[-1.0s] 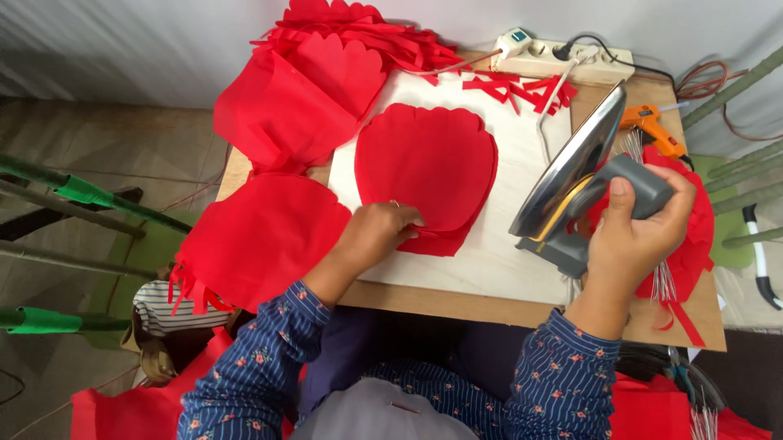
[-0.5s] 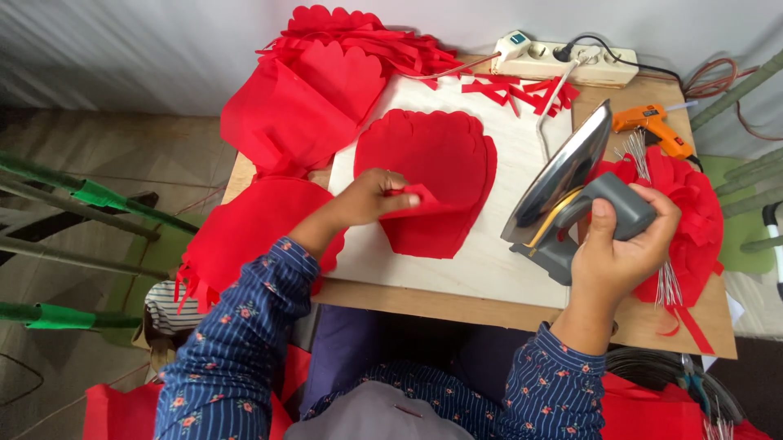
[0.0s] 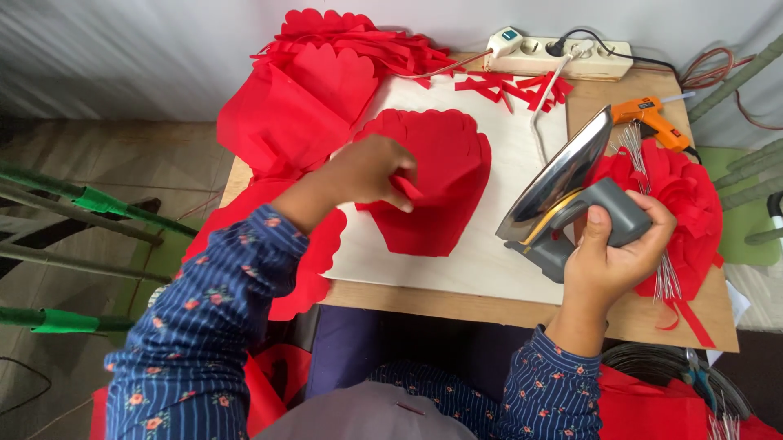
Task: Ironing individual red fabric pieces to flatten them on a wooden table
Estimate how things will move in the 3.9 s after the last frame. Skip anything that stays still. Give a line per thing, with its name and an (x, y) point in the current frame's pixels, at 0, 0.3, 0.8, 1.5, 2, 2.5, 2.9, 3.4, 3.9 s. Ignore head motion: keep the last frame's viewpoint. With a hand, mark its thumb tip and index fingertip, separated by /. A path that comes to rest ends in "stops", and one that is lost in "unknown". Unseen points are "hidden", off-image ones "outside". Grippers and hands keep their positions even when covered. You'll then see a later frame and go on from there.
grey clothes iron: (570, 204) (568, 204) (574, 206) (566, 202) (524, 185) (419, 185) (415, 156) (437, 163) (440, 155)
red scalloped fabric petal: (422, 161) (418, 156) (461, 47) (412, 181) (413, 192) (404, 206) (392, 203) (391, 196) (390, 191)
left hand: (409, 207)/(406, 183) (403, 148)/(389, 146) outside (358, 213)/(339, 185) (383, 265)/(389, 251) stops
right hand: (600, 204)/(633, 201) (598, 207)/(630, 203) (602, 214)/(635, 210) (593, 209)/(626, 206) (532, 172)/(561, 155) (393, 178)/(397, 154) (386, 143)/(404, 119) (415, 140)/(440, 121) (422, 129)/(449, 110)

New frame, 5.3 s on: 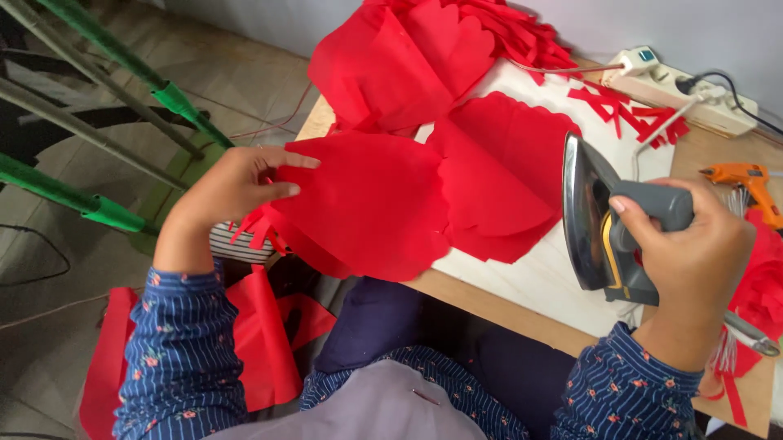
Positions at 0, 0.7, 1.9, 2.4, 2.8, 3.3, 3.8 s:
grey clothes iron: (612, 220) (566, 239) (653, 229) (665, 234) (632, 196) (570, 185) (511, 173)
red scalloped fabric petal: (495, 177) (495, 177) (498, 181) (516, 181) (492, 178) stops
left hand: (297, 190)/(319, 166) (299, 174)/(330, 147) (440, 148)/(425, 158) (500, 107)/(511, 109) (516, 284)/(511, 228) (493, 308)/(498, 258) (485, 310)/(490, 271)
right hand: (617, 198)/(653, 190) (528, 219)/(556, 195) (666, 217)/(713, 198) (670, 222)/(718, 204) (625, 179)/(676, 162) (560, 169)/(588, 146) (500, 140)/(530, 127)

